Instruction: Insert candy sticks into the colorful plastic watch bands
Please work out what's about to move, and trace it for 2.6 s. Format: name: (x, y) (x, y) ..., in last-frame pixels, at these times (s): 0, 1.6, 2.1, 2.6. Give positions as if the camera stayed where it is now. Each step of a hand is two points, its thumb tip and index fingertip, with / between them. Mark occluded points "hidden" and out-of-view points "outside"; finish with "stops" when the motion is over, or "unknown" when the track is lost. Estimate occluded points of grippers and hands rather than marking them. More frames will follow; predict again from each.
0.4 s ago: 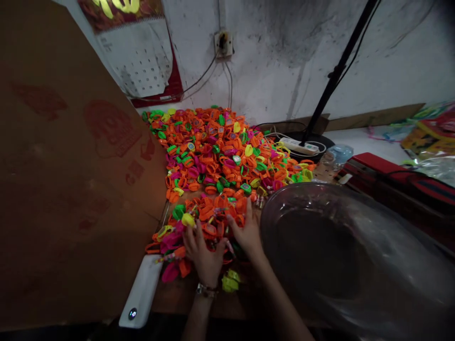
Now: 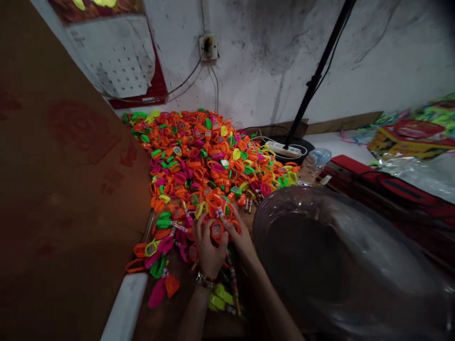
bunch of mostly orange toy watches: (216, 220) (322, 256) stops
bunch of yellow, green and orange toy watches: hidden (244, 282) (244, 282) (233, 258)
left hand: (222, 230)/(216, 220) (195, 284)/(175, 268) (243, 297)/(209, 263) (221, 249)/(211, 230)
right hand: (225, 220)/(229, 203) outside/(270, 337) outside/(243, 304) (234, 283)/(239, 252)

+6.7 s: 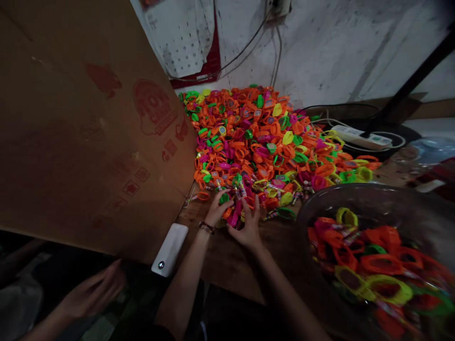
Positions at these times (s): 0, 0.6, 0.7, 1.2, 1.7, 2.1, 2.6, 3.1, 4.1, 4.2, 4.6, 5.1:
bunch of pink, green and orange toy watches: (235, 199) (247, 196) (347, 211) (424, 250) hidden hidden hidden hidden hidden hidden hidden hidden
bunch of multicolored toy watches: hidden hidden hidden (257, 199) (252, 190) (252, 198) (260, 190) (370, 232) hidden hidden hidden hidden
bunch of multicolored toy watches: hidden hidden hidden hidden hidden hidden hidden hidden (256, 191) (252, 193) (250, 194) (438, 241)
left hand: (217, 202)/(217, 197) (242, 201)/(242, 179) (318, 211)/(325, 183) (258, 179)/(254, 175) (242, 184)/(235, 180) (243, 199)/(237, 194) (253, 197)/(248, 189) (339, 197)/(342, 186) (249, 200)/(253, 182) (246, 198)/(250, 182) (245, 192)/(253, 182) (383, 230)/(427, 216)
right hand: (229, 222)/(241, 198) (236, 224)/(250, 191) (299, 234)/(349, 201) (387, 272)/(427, 246) (247, 204)/(271, 191) (248, 210)/(264, 195) (265, 207)/(274, 188) (430, 248)/outside unknown

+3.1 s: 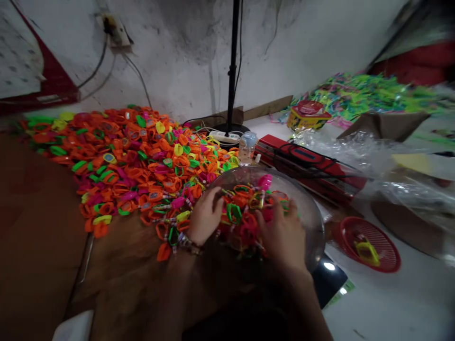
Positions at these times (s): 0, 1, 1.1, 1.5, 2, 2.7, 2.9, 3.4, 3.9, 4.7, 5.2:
bunch of multicolored toy watches: hidden (178, 216) (175, 220) (169, 225) (268, 200) (263, 205) (263, 205) (263, 205) hidden hidden hidden
small bunch of orange toy watches: hidden hidden hidden hidden hidden (177, 219) (177, 227) (169, 243) (267, 205) hidden hidden
bunch of orange toy watches: hidden hidden hidden hidden hidden hidden hidden hidden (151, 221) (154, 221) (167, 218)
left hand: (218, 199)/(218, 189) (170, 232)/(167, 211) (166, 231)/(164, 213) (157, 229)/(162, 214) (245, 210)/(255, 191) (163, 219)/(177, 205) (161, 223)/(172, 213) (139, 199)/(130, 188) (208, 200)/(208, 188) (139, 225)/(145, 219) (167, 220)/(160, 214)

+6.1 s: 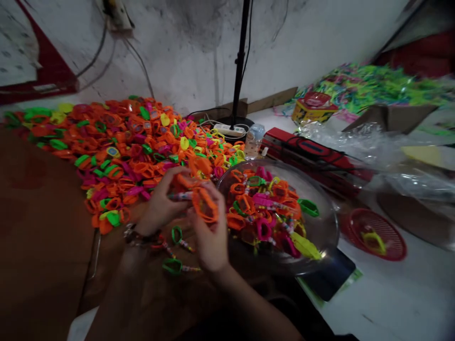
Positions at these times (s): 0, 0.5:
bunch of orange toy watches: (198, 192) (249, 202)
left hand: (198, 197)/(192, 173) (184, 199)/(182, 189)
right hand: (192, 209)/(204, 186) (297, 217)/(331, 187)

